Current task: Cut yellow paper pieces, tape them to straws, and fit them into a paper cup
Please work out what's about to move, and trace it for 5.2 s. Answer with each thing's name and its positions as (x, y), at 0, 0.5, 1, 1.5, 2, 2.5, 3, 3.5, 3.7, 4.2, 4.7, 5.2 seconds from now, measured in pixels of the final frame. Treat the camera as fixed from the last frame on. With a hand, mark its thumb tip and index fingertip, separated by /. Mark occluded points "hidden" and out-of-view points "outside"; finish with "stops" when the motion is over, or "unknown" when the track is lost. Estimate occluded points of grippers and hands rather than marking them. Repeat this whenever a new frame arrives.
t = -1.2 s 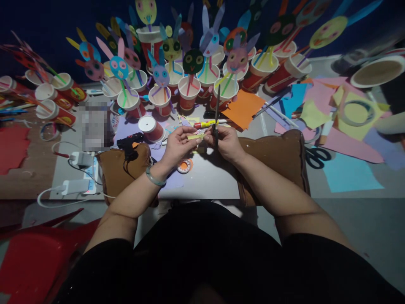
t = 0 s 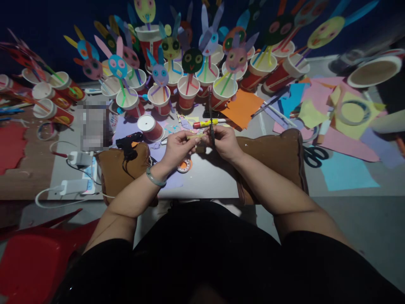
left hand: (204, 137)/(197, 139) (202, 134)/(194, 138) (201, 135)/(194, 139) (201, 135)/(192, 138) (201, 135)/(184, 134) (193, 129)/(188, 121) (203, 140)/(193, 127) (203, 139)/(192, 127) (200, 135)/(191, 126) (186, 122)/(185, 127) (201, 135)/(193, 140) (200, 134)/(193, 140)

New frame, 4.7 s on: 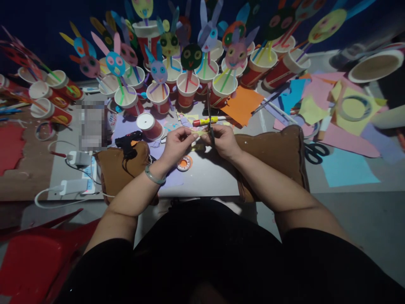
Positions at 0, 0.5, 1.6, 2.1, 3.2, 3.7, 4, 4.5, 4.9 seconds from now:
left hand: (201, 133)/(193, 138) (199, 132)/(192, 138) (201, 139)/(195, 140) (193, 136)/(191, 138) (200, 131)/(192, 138) (200, 134)/(191, 140) (197, 132)/(190, 137) (196, 130)/(189, 137) (201, 140)/(195, 138)

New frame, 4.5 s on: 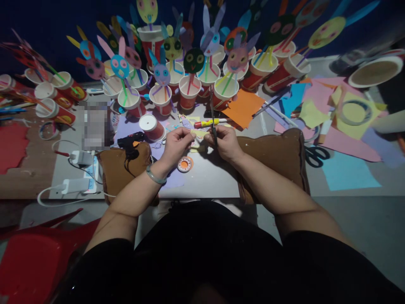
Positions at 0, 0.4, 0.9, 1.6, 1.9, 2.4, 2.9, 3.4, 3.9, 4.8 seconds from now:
black-handled scissors: (213, 126) (207, 131) (207, 131) (217, 122) (212, 128) (208, 130) (214, 126) (211, 128) (198, 140) (197, 141)
yellow paper strip: (197, 134) (195, 139) (194, 140) (201, 134) (198, 135) (198, 137) (196, 134) (193, 136) (183, 129) (183, 130)
left hand: (197, 132)/(190, 138) (202, 142)/(196, 140) (196, 144)/(195, 142) (190, 131)/(188, 132) (204, 137)/(195, 140) (204, 138)/(195, 142) (198, 135)/(190, 140) (202, 136)/(194, 139) (191, 128)/(186, 132) (190, 128)/(187, 133)
right hand: (201, 137)/(210, 139) (197, 143)/(207, 143) (197, 143)/(207, 143) (204, 134)/(212, 137) (199, 140)/(207, 140) (199, 140)/(208, 140) (203, 134)/(207, 137) (199, 138)/(207, 140) (195, 154)/(196, 152) (190, 155)/(196, 155)

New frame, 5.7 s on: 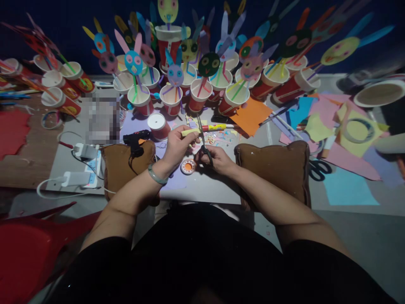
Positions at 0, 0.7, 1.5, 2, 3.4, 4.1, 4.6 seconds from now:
black-handled scissors: (203, 144) (218, 135) (216, 137) (205, 147) stops
yellow paper strip: (191, 132) (200, 143) (202, 135) (195, 129) stops
left hand: (199, 131)/(194, 135) (209, 149)/(203, 148) (207, 136)/(198, 141) (198, 128)/(190, 135) stops
right hand: (196, 157)/(200, 160) (205, 144)/(210, 146) (205, 149)/(208, 149) (199, 163)/(202, 159) (198, 163)/(198, 163) (198, 160)/(199, 163) (197, 159)/(199, 164)

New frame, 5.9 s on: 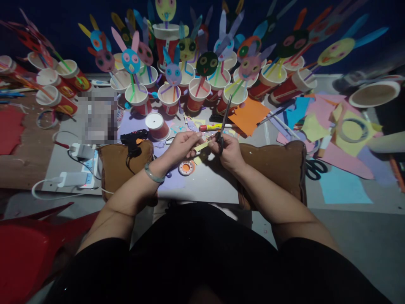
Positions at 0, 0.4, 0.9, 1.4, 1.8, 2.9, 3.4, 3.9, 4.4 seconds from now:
black-handled scissors: (221, 133) (216, 136) (203, 144) (203, 146) (203, 146) (215, 137) (221, 132) (213, 137) (207, 142)
yellow paper strip: (201, 146) (198, 132) (190, 129) (192, 130) (192, 131) (200, 147) (206, 145) (204, 141) (198, 136)
left hand: (207, 135)/(201, 144) (200, 133)/(193, 134) (194, 127)/(187, 130) (196, 130)/(189, 132) (194, 131)/(188, 132) (208, 152)/(205, 141) (211, 140)/(202, 138) (209, 141)/(200, 141) (199, 133)/(193, 134)
right hand: (205, 141)/(212, 144) (201, 150)/(211, 146) (195, 157)/(210, 155) (195, 156)/(208, 157) (194, 157)/(209, 157) (202, 146)/(207, 148) (207, 140)/(213, 144) (201, 147)/(210, 149) (196, 155)/(208, 152)

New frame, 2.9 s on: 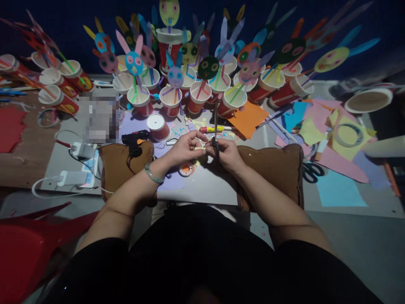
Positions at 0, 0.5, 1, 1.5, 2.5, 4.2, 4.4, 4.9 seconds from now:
black-handled scissors: (215, 139) (222, 134) (213, 139) (207, 144) (205, 146) (205, 147) (206, 147) (220, 139)
yellow paper strip: (200, 149) (206, 147) (204, 142) (199, 137) (199, 136) (195, 135) (195, 135) (208, 156)
left hand: (208, 153)/(205, 142) (211, 142)/(202, 140) (209, 142)/(200, 142) (200, 135)/(193, 136) (199, 136)/(195, 140) (195, 138)/(192, 139) (195, 138)/(191, 140) (214, 153)/(205, 157)
right hand: (202, 148)/(207, 150) (207, 142)/(213, 146) (201, 148)/(210, 150) (196, 157)/(208, 154) (196, 158)/(206, 158) (197, 160)/(208, 161) (199, 157)/(209, 159) (210, 154)/(205, 147)

